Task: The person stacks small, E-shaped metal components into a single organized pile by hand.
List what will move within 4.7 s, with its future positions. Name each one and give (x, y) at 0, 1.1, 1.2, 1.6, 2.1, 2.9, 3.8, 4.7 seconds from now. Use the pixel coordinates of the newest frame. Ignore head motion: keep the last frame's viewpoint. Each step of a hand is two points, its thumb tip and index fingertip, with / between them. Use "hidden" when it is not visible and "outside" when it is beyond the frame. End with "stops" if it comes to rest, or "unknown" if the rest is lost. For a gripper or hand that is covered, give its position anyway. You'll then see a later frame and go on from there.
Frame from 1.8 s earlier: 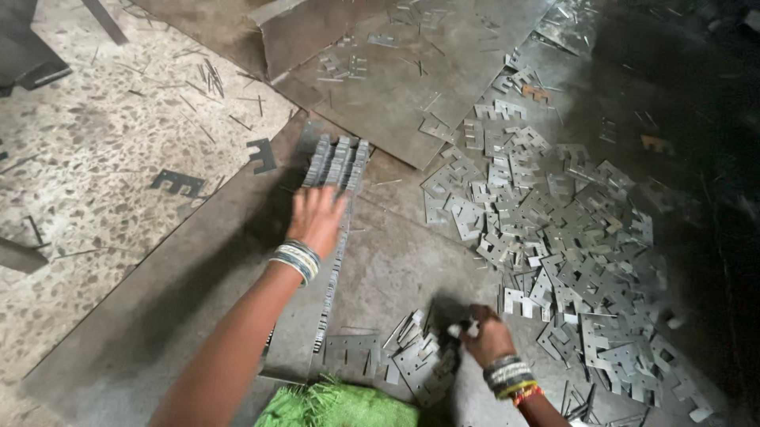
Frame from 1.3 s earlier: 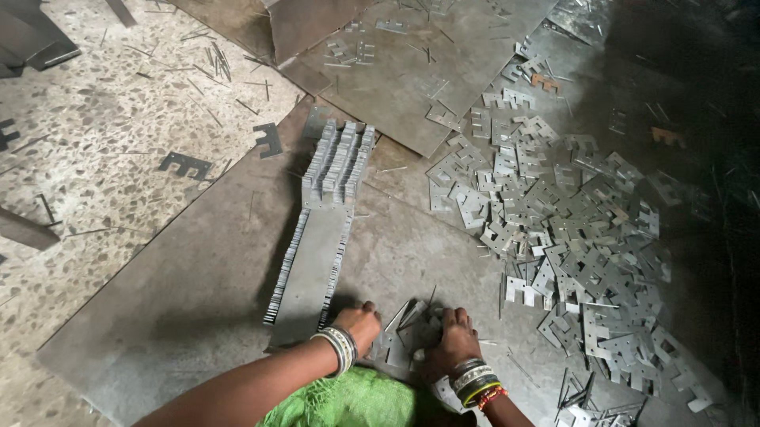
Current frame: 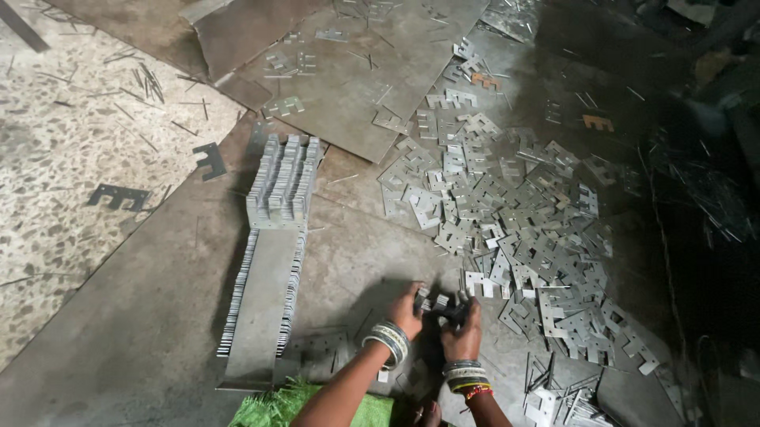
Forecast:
first stack of E-shaped plates: (442, 306) (275, 213) stops
second stack of E-shaped plates: hidden hidden hidden hidden (336, 361) (360, 310) (352, 272) (353, 262)
left hand: (423, 309)/(423, 280) (268, 224)/(266, 209) (265, 232)/(264, 217) (303, 241)/(309, 231) (328, 350)/(337, 327) (359, 297)/(365, 295) (359, 277)/(347, 250) (356, 259)/(348, 232)
right hand: (446, 320)/(468, 292) (446, 322)/(470, 301) (445, 323)/(467, 302) (454, 324)/(465, 304) (432, 388)/(414, 361) (449, 341)/(449, 324) (389, 359)/(382, 323) (366, 326)/(364, 306)

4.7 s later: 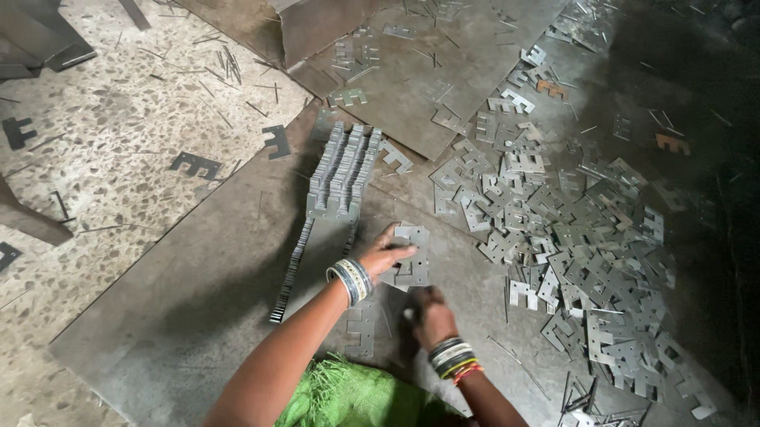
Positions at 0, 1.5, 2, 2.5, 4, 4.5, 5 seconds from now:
second stack of E-shaped plates: (408, 255) (502, 315) (485, 298) (511, 308) (487, 339) (483, 335) (493, 340)
left hand: (413, 252)/(406, 225) (511, 297)/(507, 277) (492, 281)/(485, 266) (521, 285)/(512, 267) (479, 292)/(503, 305) (481, 305)/(479, 317) (493, 330)/(491, 310)
right hand: (411, 319)/(411, 300) (675, 375)/(682, 352) (667, 357)/(675, 317) (615, 369)/(622, 340) (555, 350)/(553, 336) (555, 341)/(553, 327) (567, 358)/(558, 347)

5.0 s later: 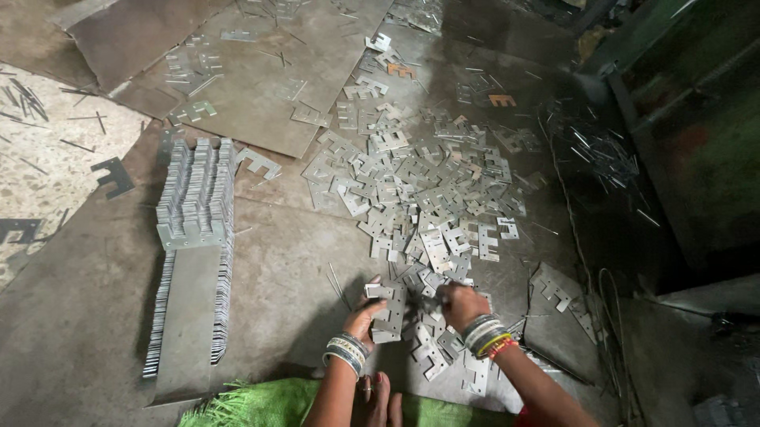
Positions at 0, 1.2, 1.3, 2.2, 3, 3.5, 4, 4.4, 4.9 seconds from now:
left hand: (383, 302)/(379, 285) (375, 288)/(400, 300) (379, 289)/(400, 300) (365, 281)/(387, 299) (363, 278)/(385, 288) (362, 275)/(395, 293) (359, 278)/(385, 285) (351, 278)/(380, 286) (353, 274)/(390, 289)
right hand: (446, 304)/(438, 297) (469, 325)/(461, 320) (471, 323)/(465, 317) (437, 319)/(434, 311) (440, 283)/(440, 276) (433, 276)/(433, 260) (430, 289)/(431, 281) (434, 316)/(431, 300) (446, 267)/(446, 258)

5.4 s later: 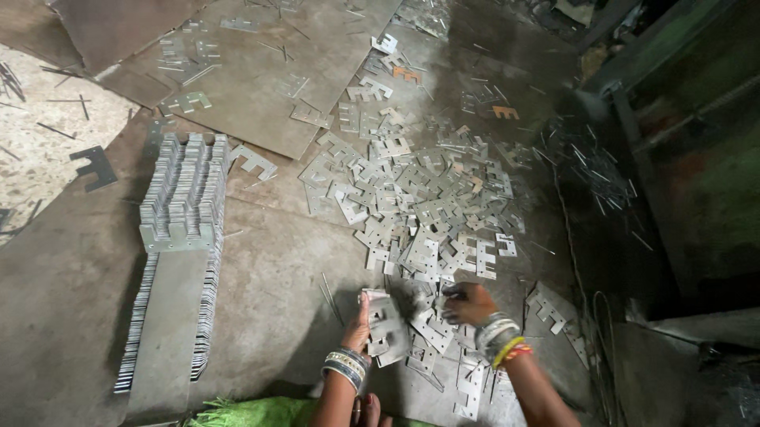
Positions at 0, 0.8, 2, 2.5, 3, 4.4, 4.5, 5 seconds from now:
left hand: (365, 294)/(380, 300) (370, 302)/(389, 313) (348, 292)/(390, 308) (371, 302)/(389, 309) (361, 301)/(379, 304) (349, 292)/(384, 303) stops
right hand: (445, 303)/(442, 295) (454, 305)/(458, 293) (439, 315)/(436, 300) (447, 315)/(446, 309) (427, 331)/(436, 317) (425, 312)/(425, 288) (438, 306)/(421, 291) (430, 301)/(425, 287)

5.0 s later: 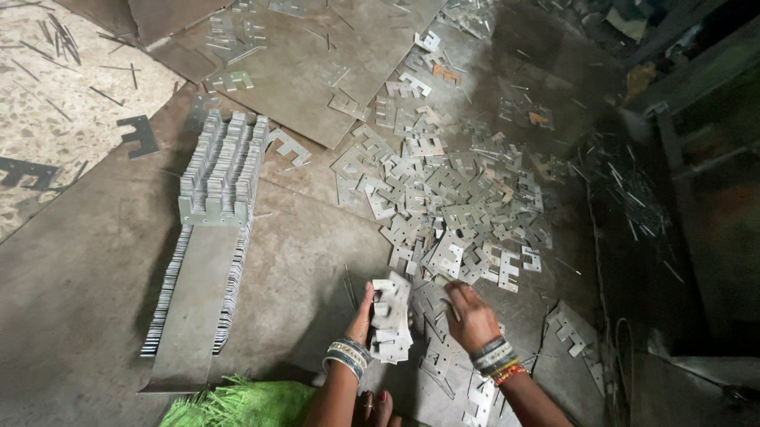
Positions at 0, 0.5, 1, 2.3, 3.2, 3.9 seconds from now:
second stack of E-shaped plates: (391, 318) (373, 306) (373, 304) (399, 326) (406, 334) (381, 310)
left hand: (371, 285)/(399, 298) (360, 282)/(381, 287) (353, 279)/(375, 285) (384, 300)/(405, 307) (395, 306)/(413, 312) (365, 282)/(385, 286)
right hand: (452, 304)/(448, 289) (419, 308)/(413, 290) (418, 324)/(410, 292) (481, 317)/(489, 309) (481, 347)/(495, 327) (470, 391)/(508, 372)

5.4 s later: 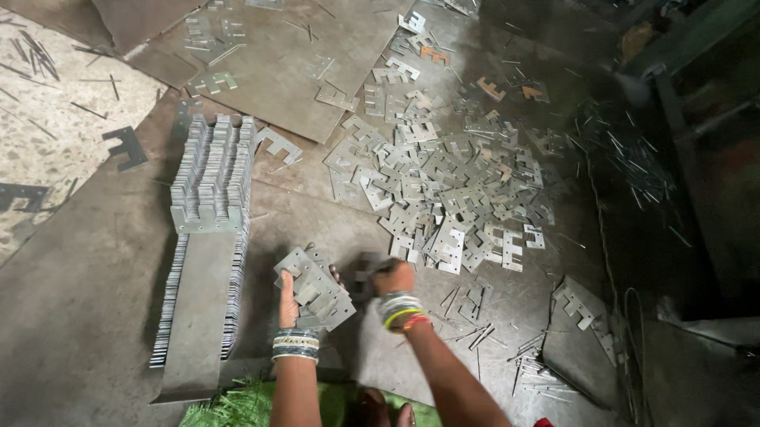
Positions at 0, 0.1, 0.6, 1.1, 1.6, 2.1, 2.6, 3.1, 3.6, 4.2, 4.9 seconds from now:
second stack of E-shaped plates: (315, 288) (318, 287) (353, 282) (372, 293) (450, 309) (408, 316) (408, 314) (417, 316) (417, 314) (420, 324) (432, 326)
bunch of thin metal strips: (469, 323) (469, 323) (484, 357) (544, 343) (567, 348) stops
left hand: (281, 271)/(318, 264) (285, 271)/(317, 258) (324, 263)/(355, 251) (350, 274)/(371, 266) (429, 325)/(429, 293) (411, 293)/(395, 290) (382, 275)/(389, 266) (391, 279)/(397, 270) (388, 279)/(402, 282) (393, 279)/(400, 264) (423, 351)/(418, 304)
right hand: (376, 272)/(381, 268) (412, 280)/(415, 280) (476, 371)/(475, 345) (530, 336)/(535, 326) (462, 335)/(483, 296) (413, 336)/(439, 298) (411, 336)/(442, 295) (415, 339)/(436, 301) (412, 336)/(447, 295) (420, 347)/(451, 310) (427, 350)/(455, 305)

